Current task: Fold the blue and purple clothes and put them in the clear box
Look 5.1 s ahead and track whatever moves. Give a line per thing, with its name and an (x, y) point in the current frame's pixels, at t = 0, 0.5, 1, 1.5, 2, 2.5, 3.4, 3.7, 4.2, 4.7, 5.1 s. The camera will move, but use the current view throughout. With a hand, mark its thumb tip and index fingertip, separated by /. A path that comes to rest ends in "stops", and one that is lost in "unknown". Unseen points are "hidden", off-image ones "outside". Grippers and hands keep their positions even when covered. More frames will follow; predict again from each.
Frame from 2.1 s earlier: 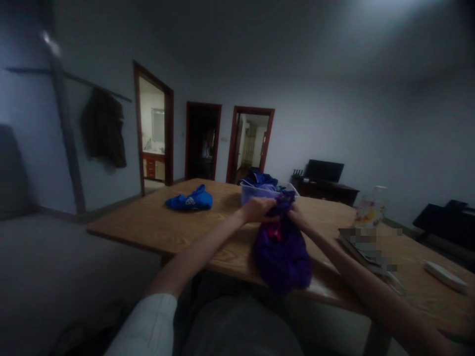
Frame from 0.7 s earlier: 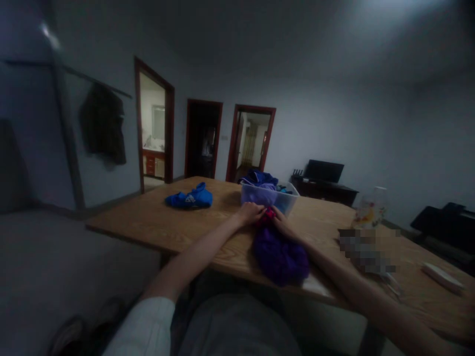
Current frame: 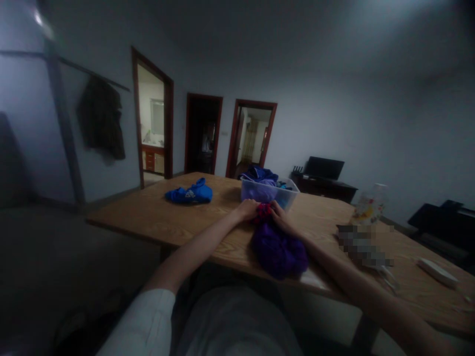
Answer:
left hand: (261, 210)/(259, 211) (263, 210)/(258, 211) (267, 205)/(263, 202) (269, 206)/(263, 203) (267, 205)/(263, 205) (266, 204)/(263, 198) (270, 203)/(265, 200) stops

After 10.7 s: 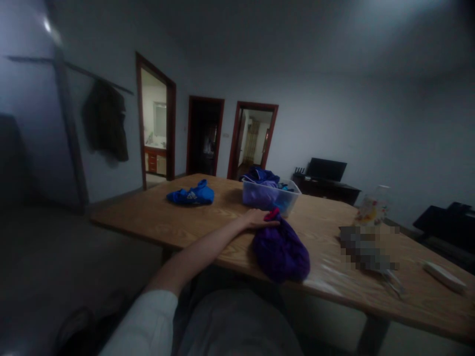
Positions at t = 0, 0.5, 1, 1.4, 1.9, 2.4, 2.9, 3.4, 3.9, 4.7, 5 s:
left hand: (278, 225)/(271, 220) (265, 216)/(264, 212) (268, 210)/(267, 207) (268, 202)/(265, 203) (270, 206)/(268, 203) (268, 207)/(270, 203) (267, 206)/(268, 204) (270, 208)/(269, 204) stops

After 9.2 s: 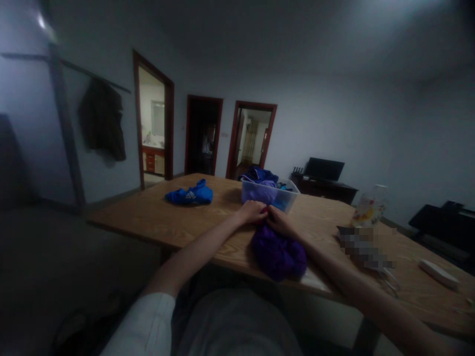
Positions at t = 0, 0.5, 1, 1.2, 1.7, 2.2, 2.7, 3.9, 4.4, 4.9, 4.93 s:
left hand: (268, 213)/(264, 212) (268, 214)/(264, 214) (268, 215)/(264, 215) (268, 215)/(264, 215) (268, 215)/(263, 216) (267, 216)/(263, 216) (267, 216)/(264, 216) (267, 217)/(263, 216) (268, 216)/(263, 216) (271, 212)/(268, 203) (271, 212)/(269, 202)
right hand: (266, 217)/(267, 216) (266, 218)/(266, 217) (266, 218)/(266, 217) (266, 219)/(266, 217) (266, 219)/(265, 217) (266, 220)/(264, 218) (266, 220)/(264, 217) (266, 220)/(264, 218) (266, 220)/(264, 218) (273, 207)/(271, 207) (274, 206)/(272, 206)

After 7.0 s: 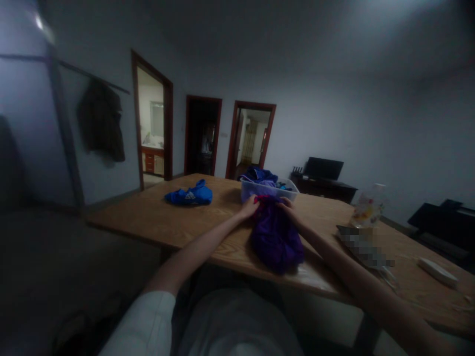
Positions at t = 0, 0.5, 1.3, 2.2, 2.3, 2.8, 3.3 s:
left hand: (260, 201)/(261, 200) (258, 199)/(255, 199) (265, 216)/(249, 212) (270, 205)/(262, 206) (271, 204)/(266, 204) (271, 205)/(271, 204) (271, 205)/(269, 208)
right hand: (277, 203)/(276, 200) (278, 206)/(277, 202) (266, 217)/(271, 219) (270, 209)/(268, 205) (270, 209)/(268, 204) (269, 210)/(267, 202) (269, 210)/(268, 199)

